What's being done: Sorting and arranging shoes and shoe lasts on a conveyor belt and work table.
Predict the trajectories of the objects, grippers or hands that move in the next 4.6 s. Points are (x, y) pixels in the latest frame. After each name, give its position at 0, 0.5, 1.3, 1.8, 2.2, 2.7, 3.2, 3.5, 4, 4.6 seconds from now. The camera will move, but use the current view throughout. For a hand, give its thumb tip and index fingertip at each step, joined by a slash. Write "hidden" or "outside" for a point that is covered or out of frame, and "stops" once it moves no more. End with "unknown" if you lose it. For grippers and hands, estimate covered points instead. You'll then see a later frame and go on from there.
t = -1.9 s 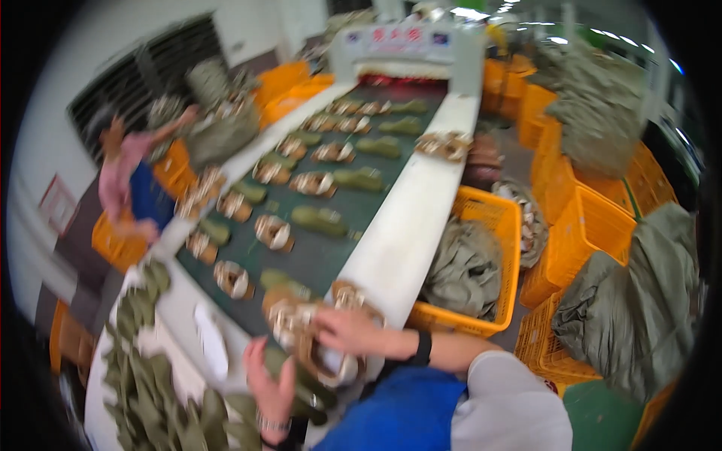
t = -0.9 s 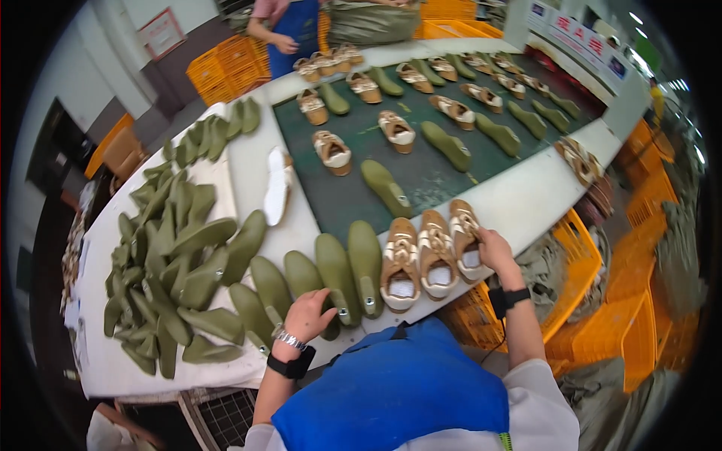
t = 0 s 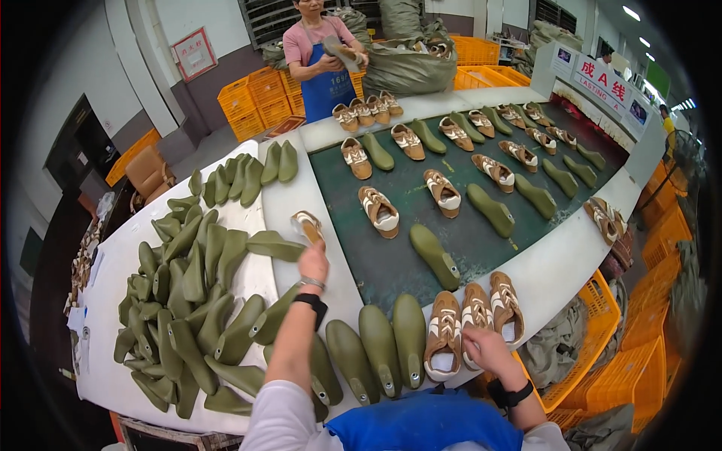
brown sneaker with white stripes: (309, 231) (412, 360) (431, 357) (513, 285) (528, 294) stops
green shoe last: (410, 338) (410, 338) (410, 338) (410, 338) (410, 338) (410, 338) (401, 326) (407, 330) (401, 290) (374, 260)
left hand: (318, 252)/(320, 247) (314, 282)/(326, 286) (379, 350)/(374, 332) (394, 363)/(392, 343) (379, 384)/(377, 360) (384, 387)/(379, 360) (388, 383)/(381, 360) (396, 381)/(390, 359) stops
right hand: (466, 342)/(463, 334) (432, 346)/(419, 308) (414, 361)/(415, 336) (499, 318)/(507, 304) (520, 324)/(524, 317) (401, 374)/(397, 345) (392, 375)/(390, 355) (403, 374)/(401, 359) (409, 279)/(406, 278) (382, 278)/(380, 275)

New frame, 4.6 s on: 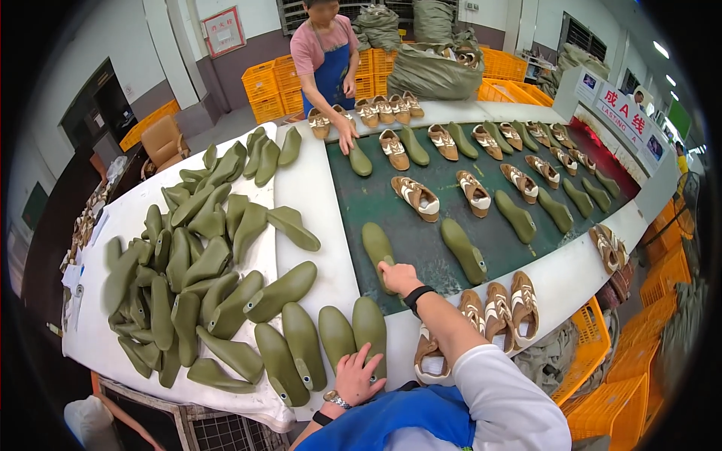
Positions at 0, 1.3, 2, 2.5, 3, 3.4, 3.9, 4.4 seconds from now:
brown sneaker with white stripes: (430, 355) (430, 340) (348, 362) (332, 339) (370, 247) (373, 214) stops
green shoe last: (380, 255) (406, 255) stops
left hand: (383, 380)/(381, 356) (386, 372)/(384, 349) (327, 337)/(351, 325) (306, 318)/(315, 306) (365, 370)/(353, 352) (365, 372)/(352, 355) (323, 366)/(302, 348) (303, 367)/(286, 350)
right hand: (385, 272)/(383, 270) (424, 376)/(423, 364) (405, 399)/(388, 397) (388, 371)/(385, 353) (378, 260)/(379, 248) (365, 250)/(363, 244) (352, 353)/(342, 331) (335, 366)/(333, 349)

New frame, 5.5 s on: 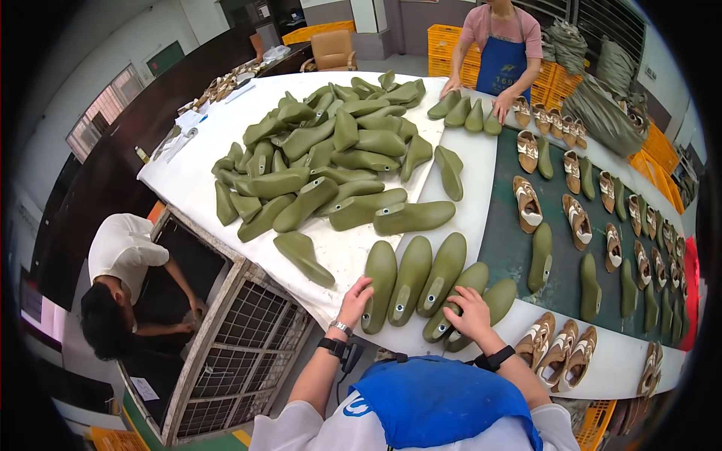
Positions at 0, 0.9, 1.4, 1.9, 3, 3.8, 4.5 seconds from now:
green shoe last: (303, 258) (317, 269) (348, 251) (353, 265) (355, 255) stops
green shoe last: (414, 216) (414, 216) (414, 216) (414, 216) (414, 216) (414, 216) (436, 225)
left hand: (368, 288)/(362, 275) (279, 255)/(267, 240) (351, 231)/(344, 202) (350, 277)/(342, 256) (387, 305)/(372, 280) (381, 302)/(367, 278) (379, 294)/(371, 277)
right hand: (447, 311)/(452, 301) (442, 310)/(446, 299) (442, 311)/(446, 300) (446, 309)/(450, 299) (453, 301)/(455, 295) (449, 303)/(455, 297) (405, 224)/(405, 222)

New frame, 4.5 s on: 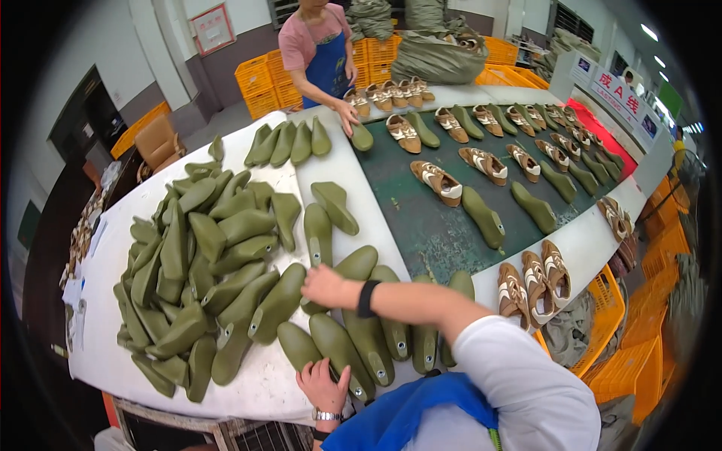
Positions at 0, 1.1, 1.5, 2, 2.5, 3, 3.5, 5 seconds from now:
brown sneaker with white stripes: (512, 295) (512, 295) (512, 295) (516, 309) (521, 302) (518, 313) (515, 248) (430, 192)
green shoe last: (344, 274) (421, 232) (422, 236) (464, 236) stops
left hand: (346, 370)/(327, 362) (344, 374)/(326, 364) (340, 371)/(325, 362) (328, 359)/(315, 354) (379, 317)/(369, 311) (378, 299)/(370, 295) (321, 370)/(316, 371) (319, 364)/(311, 365)
right hand: (317, 294)/(315, 292) (424, 246)/(422, 226) (430, 258)/(428, 235) (508, 345)/(507, 340) (520, 325)/(516, 319) (522, 304)/(518, 303) (535, 246)/(531, 244) (550, 290)/(551, 267)

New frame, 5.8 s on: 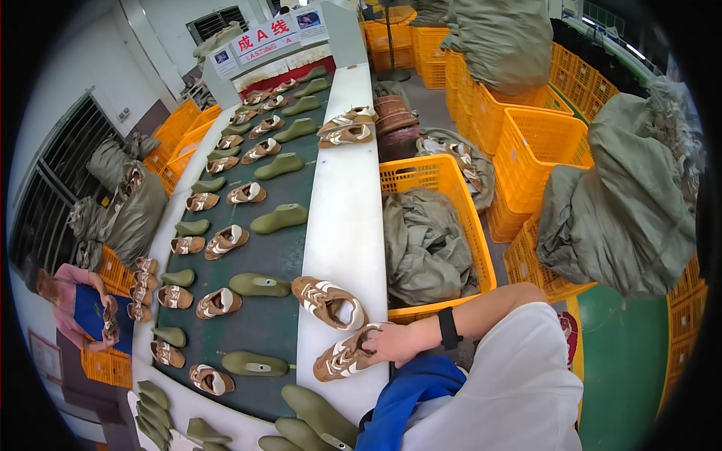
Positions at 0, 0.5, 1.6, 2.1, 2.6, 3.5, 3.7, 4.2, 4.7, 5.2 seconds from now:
brown sneaker with white stripes: (350, 353) (355, 355) (339, 348) (332, 363) (336, 363) (335, 364) (332, 365) (328, 365) (332, 366) (320, 383)
left hand: outside outside outside outside outside outside outside (366, 432)/(335, 421) (362, 424)/(338, 418) (362, 427)/(338, 417)
right hand: (394, 364)/(368, 358) (401, 349)/(385, 342) (360, 340)/(347, 331) (343, 356)/(335, 348) (355, 358)/(346, 348) (348, 360)/(341, 352) (344, 360)/(337, 353) (346, 357)/(341, 349) (364, 369)/(344, 359) (243, 393)/(222, 394)

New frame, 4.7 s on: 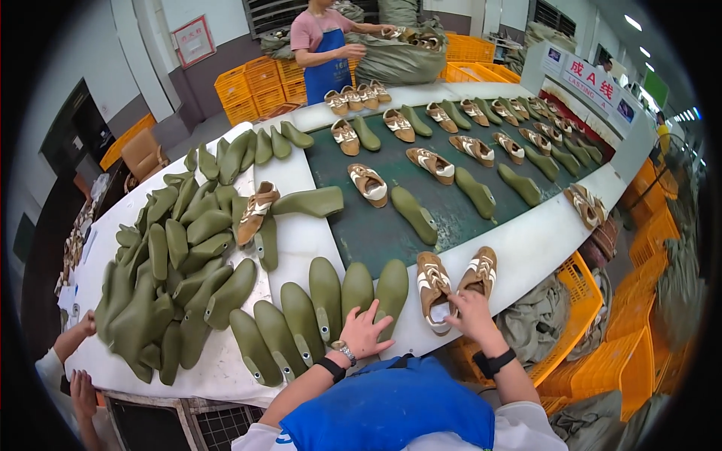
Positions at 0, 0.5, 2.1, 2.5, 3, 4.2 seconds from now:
brown sneaker with white stripes: (256, 213) (256, 213) (256, 213) (256, 213) (262, 192) (354, 227)
green shoe last: (309, 202) (309, 202) (371, 241) (379, 241) (397, 216) (397, 216)
left hand: (392, 340)/(390, 318) (390, 341)/(393, 317) (380, 338)/(385, 320) (382, 339)/(387, 320) (385, 332)/(390, 319) (367, 302)/(353, 282)
right hand: (448, 318)/(452, 298) (377, 227)/(362, 209) (363, 237)/(370, 222) (365, 236)/(364, 227) (290, 210)/(297, 209) (406, 144)/(405, 150)

